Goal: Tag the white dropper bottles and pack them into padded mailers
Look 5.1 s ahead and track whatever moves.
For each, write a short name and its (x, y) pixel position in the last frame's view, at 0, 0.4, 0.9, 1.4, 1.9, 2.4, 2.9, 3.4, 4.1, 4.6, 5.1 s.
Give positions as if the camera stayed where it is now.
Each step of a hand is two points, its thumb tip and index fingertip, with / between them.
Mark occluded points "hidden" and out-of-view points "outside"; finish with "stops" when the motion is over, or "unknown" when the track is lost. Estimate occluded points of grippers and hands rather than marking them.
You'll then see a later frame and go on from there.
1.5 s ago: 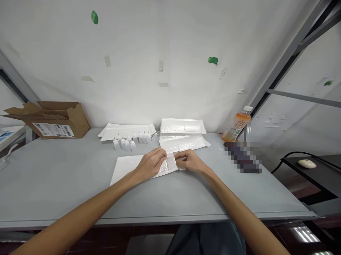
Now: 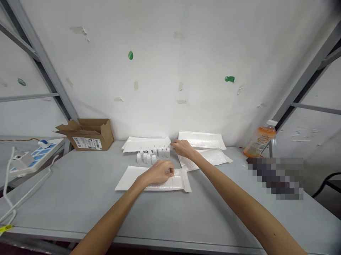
white padded mailer: (153, 179) (158, 179) (164, 181) (165, 180) (163, 181) (163, 181) (165, 180) (167, 183) (199, 161) (203, 156) (201, 155)
white dropper bottle: (168, 151) (194, 141) (201, 172) (201, 172) hidden hidden hidden hidden hidden hidden hidden
left hand: (170, 173)/(171, 176) (175, 169)/(176, 174) (180, 169)/(182, 172) (181, 169)/(183, 173) (181, 169)/(182, 172) (182, 169)/(184, 172) (184, 170)/(185, 174) (184, 169)/(187, 173) (217, 153)/(217, 152) (202, 166)/(202, 155) (199, 164)/(201, 155)
right hand: (176, 147)/(172, 146) (192, 139)/(193, 140) (197, 175)/(198, 176) (199, 173)/(195, 173) (194, 176)/(192, 176) (196, 177)/(193, 178) (204, 176)/(192, 173) (201, 161)/(192, 169) (226, 152)/(228, 152) (224, 150)/(225, 148) (211, 158)/(211, 153)

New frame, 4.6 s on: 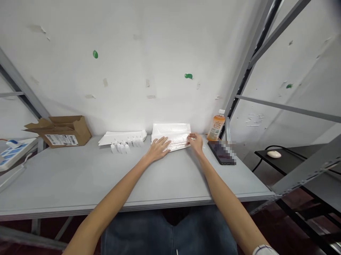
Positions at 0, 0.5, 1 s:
right hand: (187, 136)/(188, 135) (177, 143)/(179, 140) (177, 144)/(178, 140)

